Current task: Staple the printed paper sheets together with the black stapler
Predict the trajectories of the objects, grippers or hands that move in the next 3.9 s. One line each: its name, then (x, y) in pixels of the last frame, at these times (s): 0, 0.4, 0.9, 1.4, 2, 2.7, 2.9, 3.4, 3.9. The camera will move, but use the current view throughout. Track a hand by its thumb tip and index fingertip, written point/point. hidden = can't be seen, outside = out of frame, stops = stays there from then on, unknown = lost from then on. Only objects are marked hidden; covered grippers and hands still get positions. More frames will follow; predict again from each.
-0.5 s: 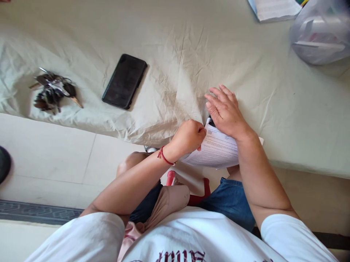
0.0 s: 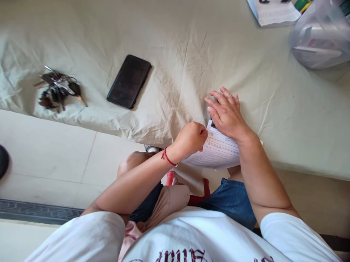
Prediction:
printed paper sheets: (216, 151) (216, 151) (212, 149) (212, 152) (224, 149) (219, 142) (219, 142) (224, 137) (236, 135)
left hand: (203, 133)/(202, 142) (203, 133)/(203, 143) (195, 143)/(196, 153) (193, 143)/(193, 154) (206, 131)/(208, 140) (193, 124)/(196, 132) (193, 122)/(196, 130) (193, 119)/(197, 127) (210, 120)/(208, 128)
right hand: (207, 108)/(201, 102) (208, 107)/(202, 103) (212, 100)/(209, 89) (275, 101)/(271, 92) (251, 124)/(244, 128) (247, 125)/(245, 115) (244, 125)/(244, 118) (262, 120)/(258, 114) (259, 126)/(256, 122)

